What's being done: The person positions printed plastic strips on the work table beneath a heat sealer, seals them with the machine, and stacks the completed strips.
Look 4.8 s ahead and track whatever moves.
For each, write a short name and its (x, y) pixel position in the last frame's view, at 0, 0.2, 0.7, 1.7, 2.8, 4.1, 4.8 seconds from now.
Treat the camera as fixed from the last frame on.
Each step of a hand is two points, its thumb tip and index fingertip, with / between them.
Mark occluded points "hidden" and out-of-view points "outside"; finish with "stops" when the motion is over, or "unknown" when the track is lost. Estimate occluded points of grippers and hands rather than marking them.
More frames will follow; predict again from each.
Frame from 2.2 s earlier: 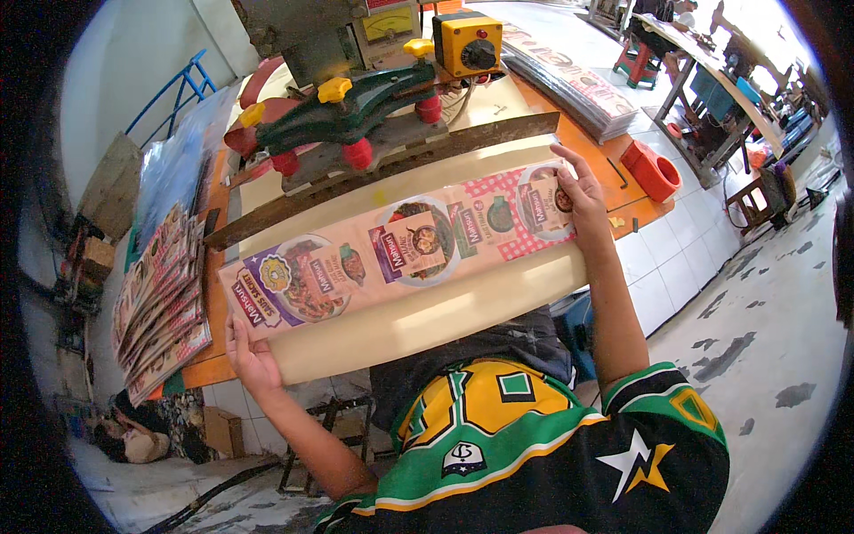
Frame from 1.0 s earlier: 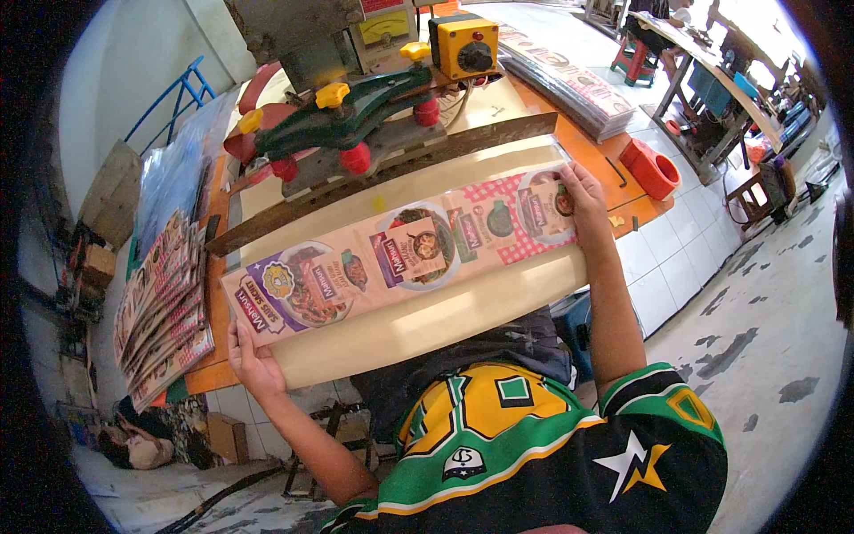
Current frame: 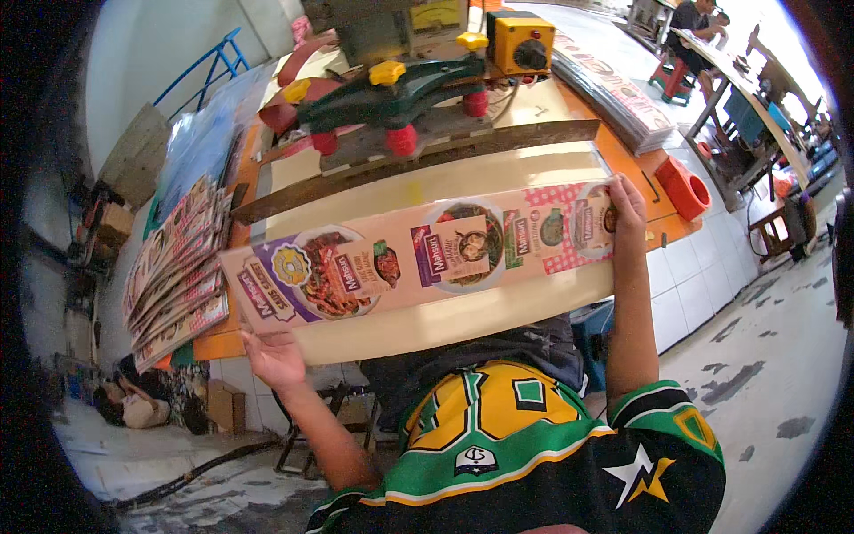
pink printed plastic strip: (434, 251) (373, 263) (260, 317) (172, 234) (176, 226) (169, 227) (169, 227)
left hand: (241, 331)/(249, 310) (285, 379)/(286, 331) (245, 363)/(243, 343) (160, 249)/(166, 253) (178, 228)/(162, 217) (329, 299)/(328, 288) (332, 297)/(331, 290)
right hand: (611, 182)/(596, 182) (585, 192)/(572, 198) (485, 251)/(470, 266) (502, 246)/(494, 254) (651, 144)/(641, 149) (667, 117)/(674, 124) (671, 117)/(677, 120)

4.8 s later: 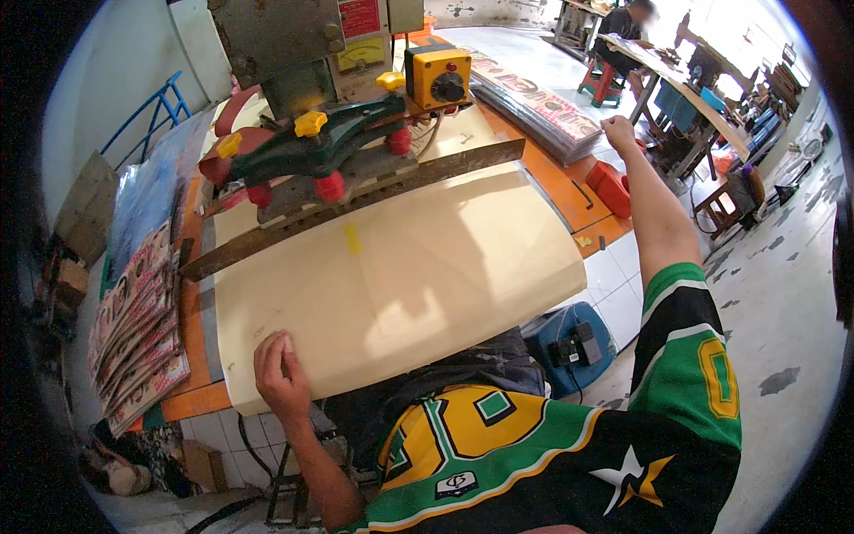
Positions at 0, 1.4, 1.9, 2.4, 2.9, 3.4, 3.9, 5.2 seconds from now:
pink printed plastic strip: (536, 93) (649, 101) (460, 270) (385, 285) (386, 302) (368, 286) (383, 287) (387, 273)
left hand: (286, 344)/(284, 338) (287, 343)/(285, 337) (239, 382)/(242, 340) (180, 363)/(183, 356) (200, 348)/(201, 329) (190, 329)/(202, 320) (194, 315)/(207, 309) (207, 345)/(203, 335)
right hand: (599, 123)/(605, 125) (737, 204)/(731, 193) (680, 203)/(672, 191) (582, 175)/(563, 166) (554, 203)/(535, 198) (528, 194)/(507, 183) (534, 189)/(513, 185) (541, 214)/(532, 208)

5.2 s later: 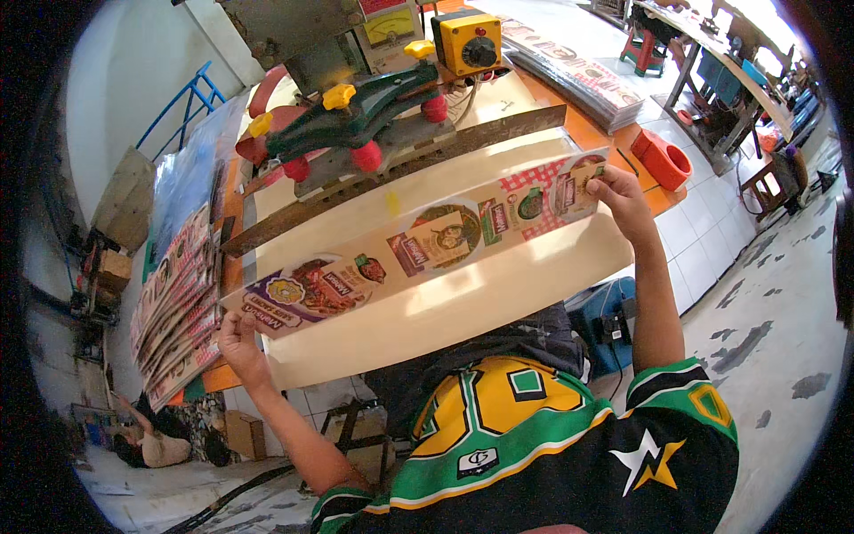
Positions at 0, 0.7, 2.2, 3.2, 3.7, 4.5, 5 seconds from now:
pink printed plastic strip: (430, 242) (416, 214) (420, 208) (413, 212) stops
left hand: (249, 316)/(246, 307) (273, 263)/(275, 254) stops
right hand: (586, 182)/(577, 176) (539, 163)/(534, 154) stops

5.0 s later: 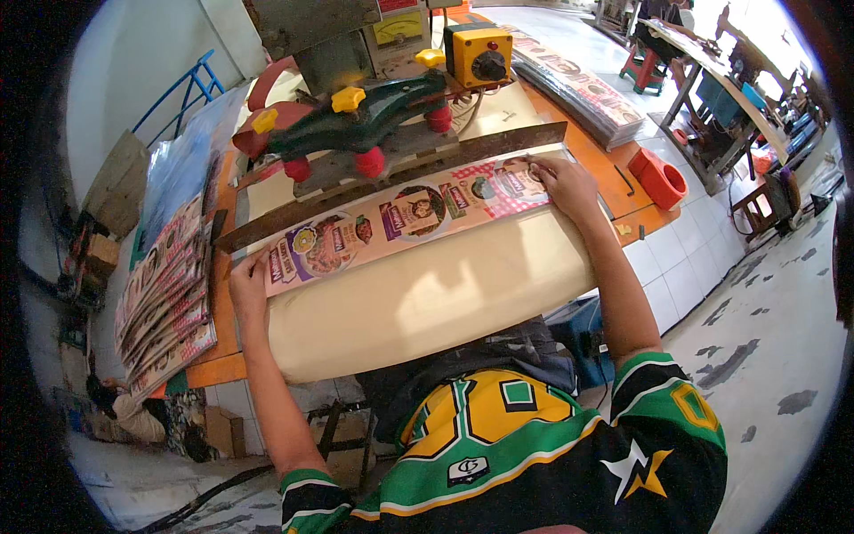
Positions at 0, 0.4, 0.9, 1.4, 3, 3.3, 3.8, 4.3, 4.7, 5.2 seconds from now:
left hand: (264, 255)/(264, 249) (263, 257)/(264, 251) (265, 255)/(264, 250) (265, 254)/(264, 251) (263, 257)/(263, 256) (268, 285)/(265, 277) (288, 293)/(272, 276) stops
right hand: (534, 169)/(534, 162) (535, 169)/(534, 162) (536, 169)/(533, 160) (536, 168)/(533, 162) (538, 169)/(535, 161) (543, 178)/(539, 172) (552, 182)/(548, 173) stops

